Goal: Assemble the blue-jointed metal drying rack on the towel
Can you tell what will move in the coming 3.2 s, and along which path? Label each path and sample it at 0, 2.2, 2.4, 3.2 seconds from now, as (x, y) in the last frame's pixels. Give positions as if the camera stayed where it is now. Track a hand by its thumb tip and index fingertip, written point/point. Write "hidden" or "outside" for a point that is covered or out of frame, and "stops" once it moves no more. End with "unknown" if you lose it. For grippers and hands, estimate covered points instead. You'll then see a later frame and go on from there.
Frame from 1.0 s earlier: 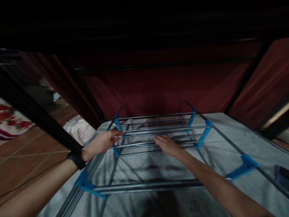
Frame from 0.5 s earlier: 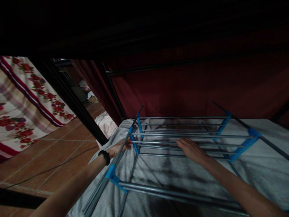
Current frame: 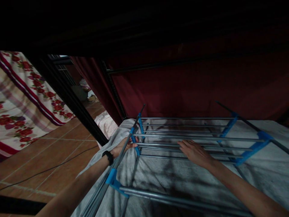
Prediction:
right hand: (182, 149)/(177, 146) (140, 146)/(140, 146) unknown

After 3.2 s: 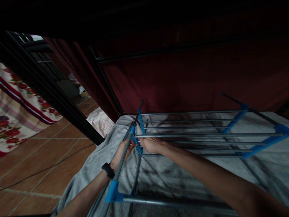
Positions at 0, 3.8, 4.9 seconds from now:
left hand: (138, 146)/(136, 144) (133, 131)/(136, 134) (149, 150)/(145, 146)
right hand: (141, 146)/(140, 145) (160, 149)/(155, 146) (147, 149)/(143, 148)

